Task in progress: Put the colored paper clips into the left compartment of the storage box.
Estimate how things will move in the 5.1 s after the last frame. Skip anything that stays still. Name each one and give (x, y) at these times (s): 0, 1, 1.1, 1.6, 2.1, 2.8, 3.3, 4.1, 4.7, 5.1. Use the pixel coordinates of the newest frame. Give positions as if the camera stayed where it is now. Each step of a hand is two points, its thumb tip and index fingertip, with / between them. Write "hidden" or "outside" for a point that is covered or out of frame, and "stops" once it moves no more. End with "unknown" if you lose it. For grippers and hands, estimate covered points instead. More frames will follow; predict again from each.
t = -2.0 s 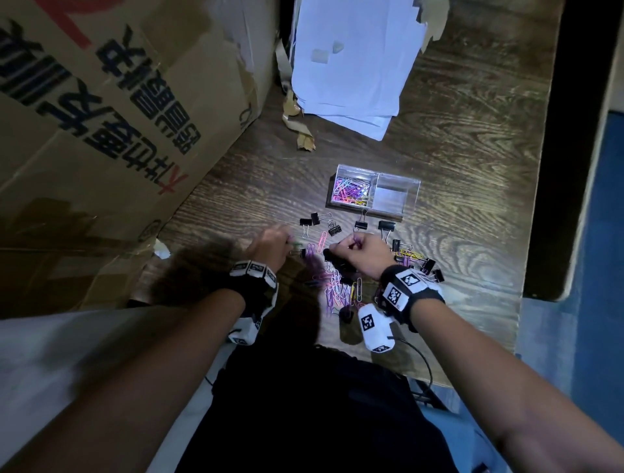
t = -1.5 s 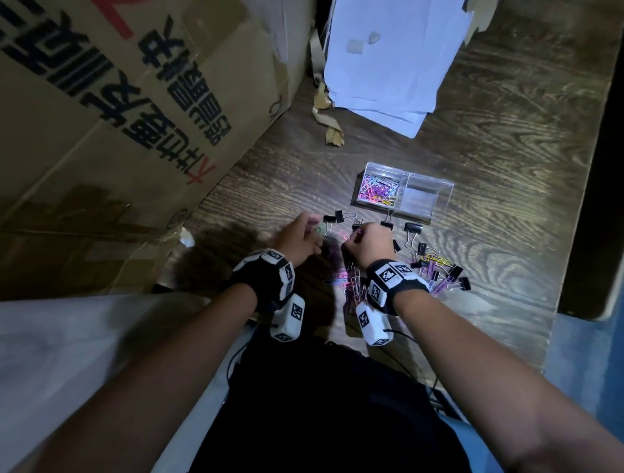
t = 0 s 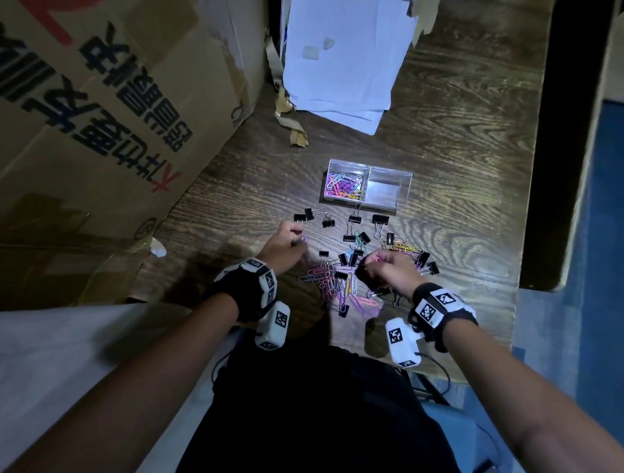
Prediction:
bunch of green and mixed paper clips: (299, 239) (316, 266) (316, 264) (312, 262) (317, 257) hidden hidden hidden hidden hidden
left hand: (305, 243)/(305, 233) (307, 268)/(306, 270) (308, 266)/(302, 268) (308, 275)/(295, 271) (320, 246)/(321, 254) (334, 193)/(337, 198) (321, 282)/(321, 268) (301, 261)/(302, 252) (335, 268)/(318, 271) (320, 277)/(317, 279)
right hand: (368, 269)/(366, 271) (373, 265)/(380, 262) (376, 262)/(376, 263) (352, 274)/(351, 269) (354, 267)/(352, 265) (362, 277)/(364, 265) (380, 254)/(371, 254) (378, 202)/(371, 199) (377, 272)/(382, 254) (389, 273)/(378, 253)

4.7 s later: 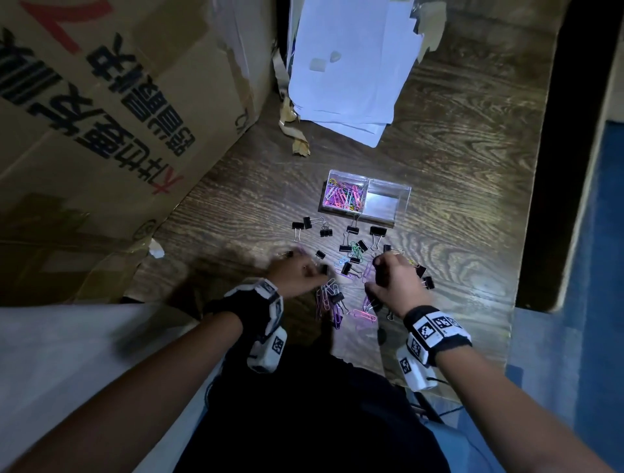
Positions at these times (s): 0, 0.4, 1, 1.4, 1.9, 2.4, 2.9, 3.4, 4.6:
left hand: (329, 278)/(313, 280) (314, 286)/(312, 288) (302, 262)/(304, 261) (300, 255)/(298, 250) (339, 264)/(341, 257) (330, 264)/(330, 261) (319, 248)/(315, 259) (313, 252)/(311, 256) (325, 244)/(325, 244)
right hand: (372, 284)/(378, 267) (384, 285)/(374, 265) (376, 271)/(376, 275) (371, 274)/(375, 272) (364, 277)/(370, 280) (375, 269)/(364, 263) (361, 260)/(365, 253) (361, 260)/(365, 264) (359, 185)/(358, 184)

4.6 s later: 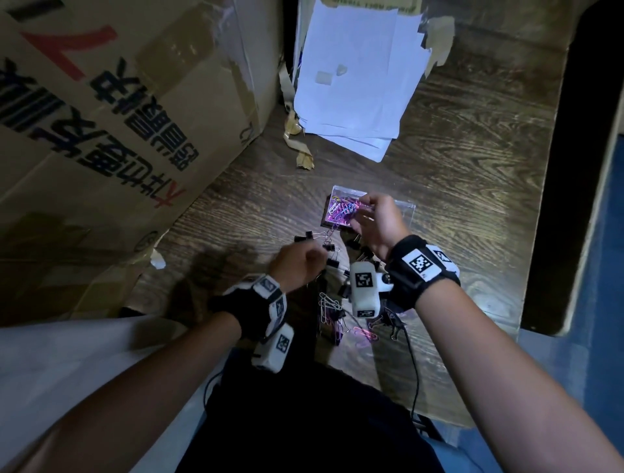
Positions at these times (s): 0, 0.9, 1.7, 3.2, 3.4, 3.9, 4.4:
left hand: (327, 261)/(327, 261) (321, 309)/(331, 295) (306, 297)/(318, 288) (323, 286)/(322, 291) (314, 284)/(321, 286) (332, 312)/(326, 312) (317, 315)/(316, 313)
right hand: (362, 203)/(361, 203) (377, 314)/(370, 308) (357, 297)/(356, 290) (354, 303)/(356, 306) (358, 298)/(370, 300) (346, 299)/(353, 302) (345, 296)/(351, 301)

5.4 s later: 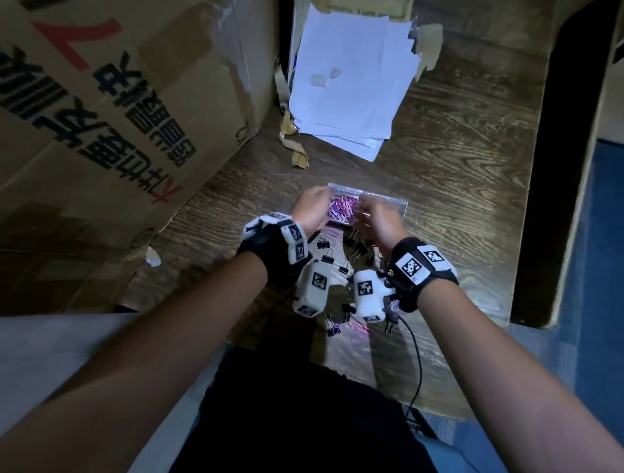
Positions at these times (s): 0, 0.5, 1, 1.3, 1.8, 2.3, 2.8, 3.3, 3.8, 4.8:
bunch of yellow paper clips: (399, 273) (399, 273) (399, 273) (394, 271) (387, 277) (391, 272) (408, 288) (428, 290) hidden hidden
left hand: (331, 191)/(335, 194) (329, 248)/(347, 232) (318, 246)/(331, 239) (318, 252)/(338, 243) (321, 255)/(328, 256) (362, 293)/(367, 291) (367, 293)/(369, 292) (355, 289)/(361, 285) (347, 308)/(348, 295) (347, 319)/(346, 302)
right hand: (360, 208)/(354, 204) (366, 322)/(367, 310) (364, 310)/(363, 296) (395, 283)/(399, 272) (394, 284)/(394, 282) (400, 278)/(392, 270) (412, 273)/(408, 283) (407, 281)/(409, 288) (385, 304)/(385, 291) (395, 282)/(387, 287)

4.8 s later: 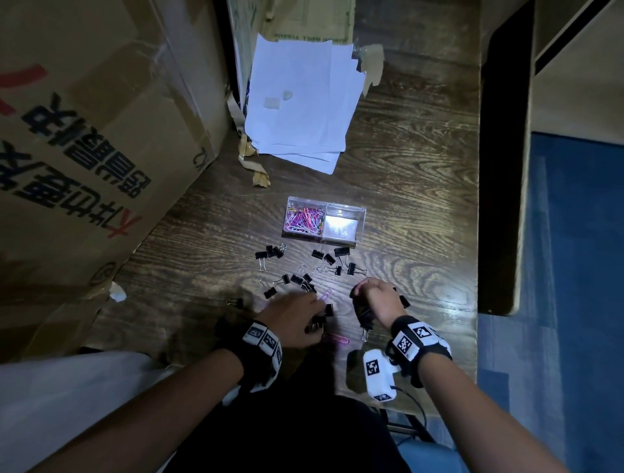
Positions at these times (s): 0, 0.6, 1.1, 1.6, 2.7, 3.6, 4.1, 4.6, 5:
black binder clip: (318, 321) (323, 305) (323, 305) (323, 305) (323, 305) hidden hidden hidden hidden
left hand: (320, 330)/(318, 314) (308, 319)/(314, 306) (306, 294)/(305, 300) (302, 217)/(306, 216) (281, 296)/(282, 287) (332, 291)/(329, 283) (323, 286)/(326, 286) (324, 284)/(341, 275) (321, 280)/(328, 278)
right hand: (364, 288)/(356, 293) (357, 307)/(357, 307) (357, 283)/(358, 288) (352, 269)/(348, 272) (356, 331)/(352, 310) (371, 303)/(367, 302) (393, 326)/(393, 319) (390, 316)/(387, 306) (374, 309)/(365, 316)

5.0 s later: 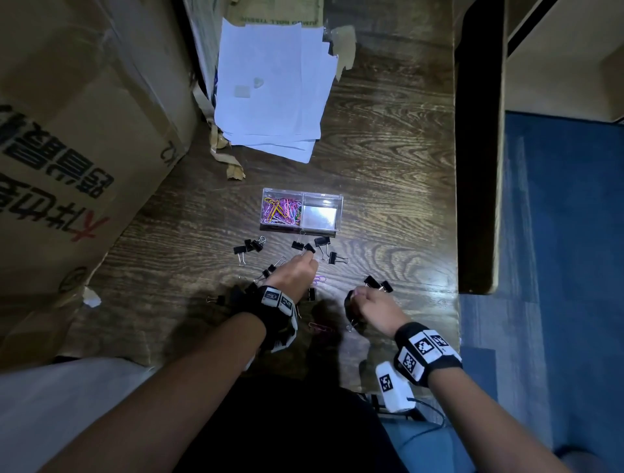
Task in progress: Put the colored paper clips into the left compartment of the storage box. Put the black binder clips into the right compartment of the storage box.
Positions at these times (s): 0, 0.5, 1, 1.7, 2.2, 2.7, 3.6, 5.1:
pink paper clips: (320, 327) (326, 314) (332, 303) (289, 198) (284, 206) stops
left hand: (301, 271)/(309, 269) (306, 288)/(308, 277) (299, 281)/(302, 276) (266, 239)/(268, 238) (291, 290)/(288, 287) (292, 264)/(291, 267) (238, 312)/(243, 300) (227, 298)/(227, 286)
right hand: (356, 297)/(348, 304) (321, 327)/(316, 315) (329, 308)/(334, 307) (282, 203)/(281, 197) (314, 266)/(309, 261) (327, 317)/(327, 319) (311, 255)/(303, 257) (347, 305)/(346, 286)

